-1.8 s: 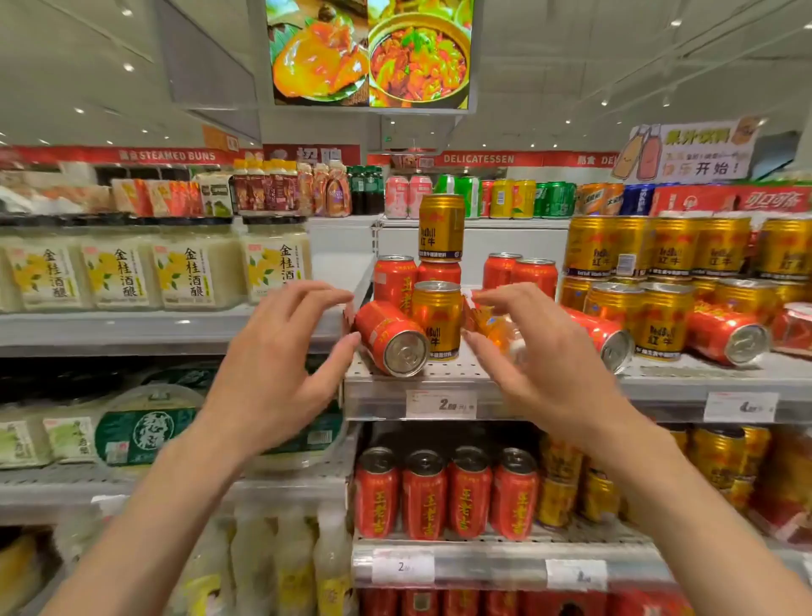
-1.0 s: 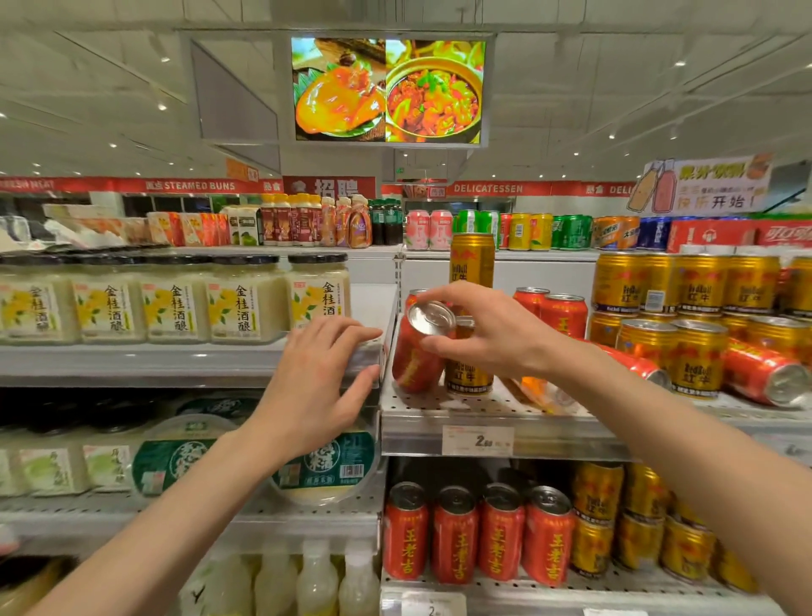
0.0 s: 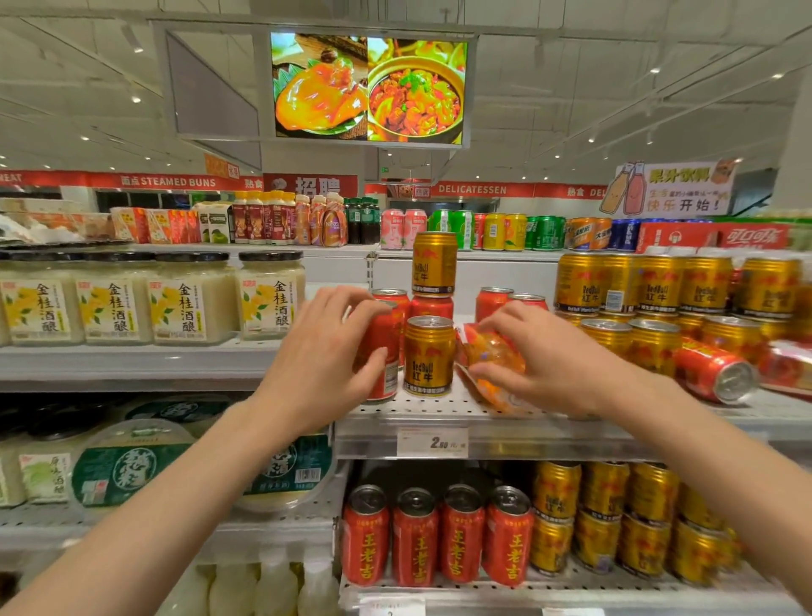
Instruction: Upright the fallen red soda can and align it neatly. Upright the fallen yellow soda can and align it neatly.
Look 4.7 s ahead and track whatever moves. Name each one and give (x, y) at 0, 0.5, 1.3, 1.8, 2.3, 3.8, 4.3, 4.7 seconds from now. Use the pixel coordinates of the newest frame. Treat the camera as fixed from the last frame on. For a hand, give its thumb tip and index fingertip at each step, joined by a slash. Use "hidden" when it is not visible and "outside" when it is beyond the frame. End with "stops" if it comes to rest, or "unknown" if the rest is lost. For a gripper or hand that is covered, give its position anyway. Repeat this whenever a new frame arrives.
plastic bottle of amber drink: (490, 363) (506, 348) (485, 327) stops
red soda can: (574, 373) (574, 373) (574, 373) (570, 372) (561, 354) (537, 350) stops
left hand: (385, 350)/(382, 309) (393, 347)/(397, 315) (391, 349)/(395, 316) (394, 352)/(396, 317) (394, 353)/(396, 318) (590, 577)/(580, 539) (713, 502)/(707, 467) (675, 378)/(659, 344)
right hand: (467, 366)/(470, 320) (497, 358)/(504, 309) (470, 293)/(505, 240) (545, 395)/(549, 337) (530, 332)/(554, 296) (757, 592)/(745, 562) outside (765, 399)/(761, 364)

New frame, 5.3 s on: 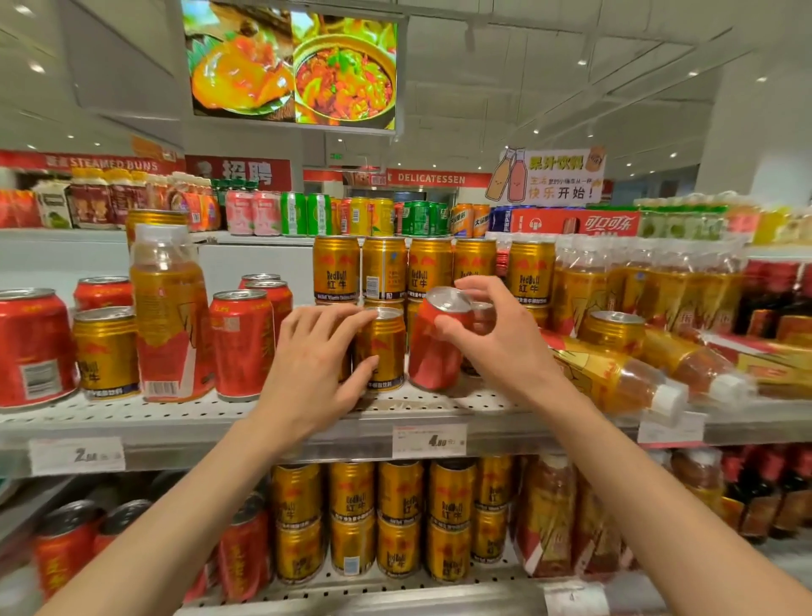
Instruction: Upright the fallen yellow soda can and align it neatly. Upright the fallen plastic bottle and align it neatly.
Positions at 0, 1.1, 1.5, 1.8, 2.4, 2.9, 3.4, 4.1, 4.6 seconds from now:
plastic bottle of amber drink: (606, 377) (606, 377) (606, 377) (606, 377) (583, 377) (569, 322) (527, 317) stops
plastic bottle of amber drink: (691, 366) (691, 366) (691, 366) (691, 366) (691, 366) (691, 366) (691, 366) (676, 357) (696, 312)
left hand: (375, 359)/(369, 314) (391, 445)/(386, 404) (499, 489)/(495, 452) (581, 456)/(577, 422) (495, 341)/(486, 299) (476, 342)/(473, 311) (479, 344)/(475, 314) (577, 348)/(529, 289) (576, 351)/(532, 289)
right hand: (436, 320)/(454, 284) (522, 446)/(524, 414) (663, 500)/(657, 477) (736, 468)/(726, 446) (652, 439)/(646, 363) (623, 316)/(640, 259) (559, 261)/(571, 215) (681, 403)/(676, 348) (697, 286)/(727, 249)

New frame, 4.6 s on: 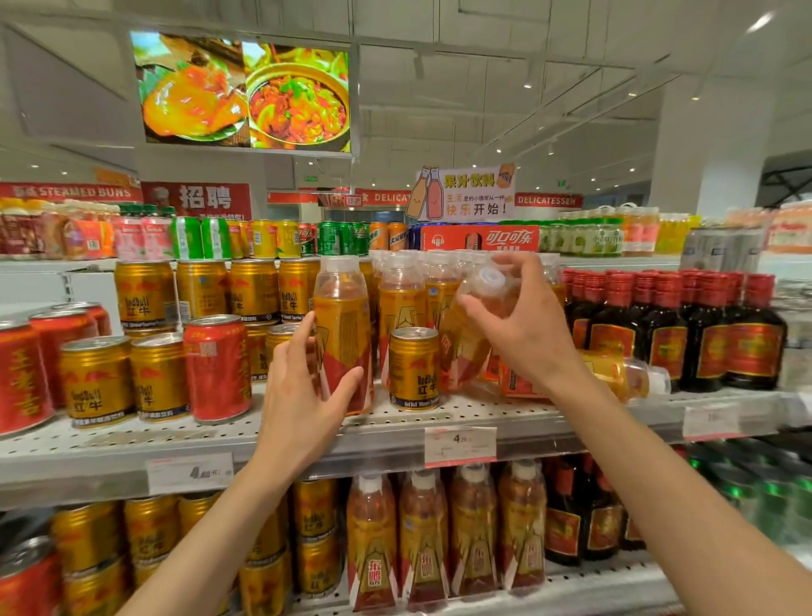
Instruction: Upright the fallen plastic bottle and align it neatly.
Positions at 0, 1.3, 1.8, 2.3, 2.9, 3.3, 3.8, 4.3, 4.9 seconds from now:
plastic bottle of amber drink: (475, 325) (458, 319) stops
plastic bottle of amber drink: (603, 377) (584, 370) (574, 376) (561, 337) (523, 329) (531, 329) (540, 329) stops
left hand: (358, 369)/(309, 309) (389, 402)/(372, 358) (431, 415)/(423, 393) (433, 417)/(425, 396) (433, 416)/(424, 395) (433, 417)/(425, 394) (424, 417)/(418, 393) (354, 382)/(325, 331) (357, 378)/(332, 336)
right hand: (457, 300)/(491, 262) (513, 359)/(523, 317) (595, 398)/(586, 336) (573, 329)/(598, 265) (499, 337)/(542, 266) (508, 363)/(552, 289) (540, 368)/(577, 330) (419, 364)/(423, 326) (407, 368)/(438, 348)

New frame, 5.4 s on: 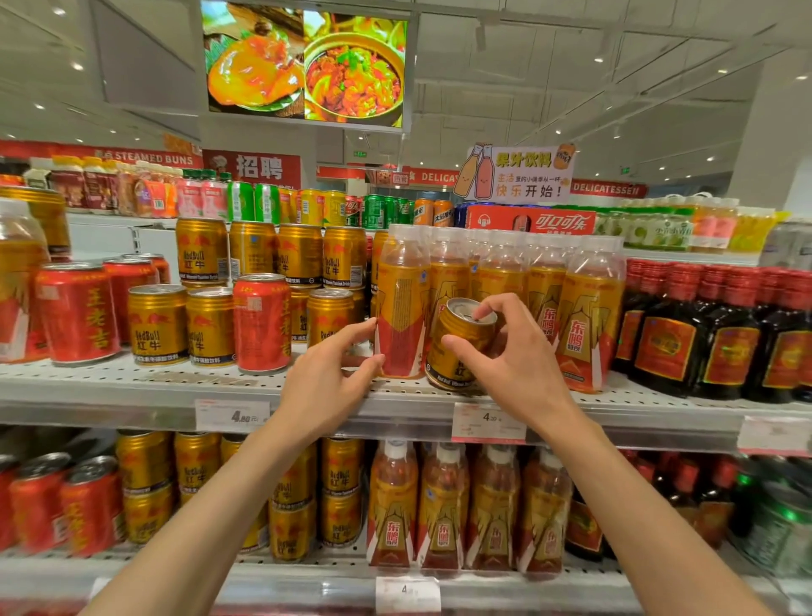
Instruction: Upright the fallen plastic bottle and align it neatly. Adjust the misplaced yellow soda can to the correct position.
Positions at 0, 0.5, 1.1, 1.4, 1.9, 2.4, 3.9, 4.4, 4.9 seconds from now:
red soda can: (261, 323) (261, 323) (261, 323) (261, 323) (261, 323) (261, 323) (235, 329) (208, 380) (143, 411)
gold Red Bull can: (461, 345) (461, 368) (339, 589) (331, 566) (302, 500) (291, 351) (321, 335) stops
left hand: (384, 354)/(379, 313) (336, 413)/(333, 379) (157, 556)/(165, 522) (165, 531)/(174, 498) (149, 463)/(158, 431) (170, 362)/(178, 332) (142, 370)/(148, 334) (166, 407)/(182, 344) (104, 430)/(119, 371)
right hand: (445, 337)/(477, 316) (462, 359)/(495, 345) (319, 578)/(355, 585) (310, 556)/(351, 561) (266, 498)/(318, 492) (250, 324)/(302, 315) (204, 305)/(234, 300) (181, 342)/(220, 344) (140, 370)/(169, 349)

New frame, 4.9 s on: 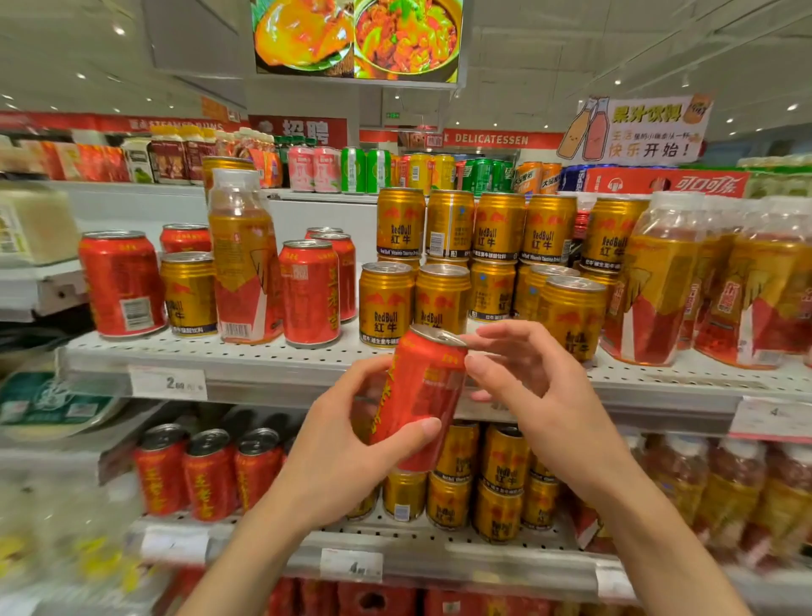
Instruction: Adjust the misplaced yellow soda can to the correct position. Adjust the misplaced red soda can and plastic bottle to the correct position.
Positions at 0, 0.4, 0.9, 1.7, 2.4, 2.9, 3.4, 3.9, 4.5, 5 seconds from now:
plastic bottle of amber drink: (245, 260) (245, 260) (245, 260) (239, 260) (231, 271) (304, 324) (323, 337) (328, 346) (333, 405) (316, 543)
red soda can: (419, 399) (256, 444) (135, 450) (99, 346) (94, 338) (216, 300) (226, 296) (265, 281) stops
left hand: (439, 425)/(414, 359) (245, 481)/(245, 410) (117, 485)/(110, 421) (83, 372)/(74, 314) (77, 361)/(69, 304) (210, 321)/(200, 271) (216, 314)/(214, 235) (264, 294)/(247, 231) (167, 357)/(179, 319) (202, 522)/(208, 490)
right hand: (474, 362)/(475, 337) (386, 490)/(392, 476) (324, 554)/(326, 545) (183, 258)/(255, 183) (182, 264)/(239, 209) (251, 314)/(332, 253) (286, 319)/(354, 263) (296, 329)/(356, 279) (306, 389)/(353, 344) (270, 532)/(357, 487)

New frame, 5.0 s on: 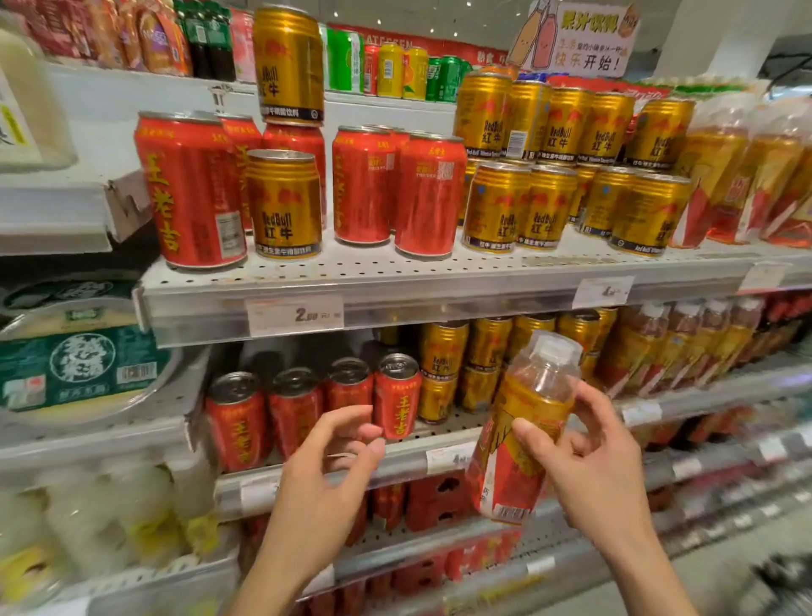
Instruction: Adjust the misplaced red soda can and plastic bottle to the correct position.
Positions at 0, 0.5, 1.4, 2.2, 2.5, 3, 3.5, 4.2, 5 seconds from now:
plastic bottle of amber drink: (524, 429) (690, 405) outside (772, 184) (779, 182) (779, 182) (779, 182) (779, 182) hidden
gold Red Bull can: (496, 208) (496, 208) (496, 208) (496, 208) (496, 208) (501, 207) (541, 207) stops
gold Red Bull can: (547, 206) (547, 206) (547, 206) (547, 206) (547, 206) (542, 210) (584, 207) stops
left hand: (380, 447)/(378, 416) (565, 398)/(567, 378) (674, 228)/(663, 173) (672, 227)/(654, 168) (666, 226)/(656, 175) (553, 217)/(516, 159) (580, 221)/(563, 153) (601, 265)/(597, 234) (390, 354)/(389, 325)
right hand: (513, 425)/(548, 375) (688, 410)/(705, 364) outside (777, 186)/(808, 150) (788, 194)/outside (657, 222)/(684, 168) (668, 220)/(694, 162) (725, 254)/(721, 230) (520, 361)/(516, 352)

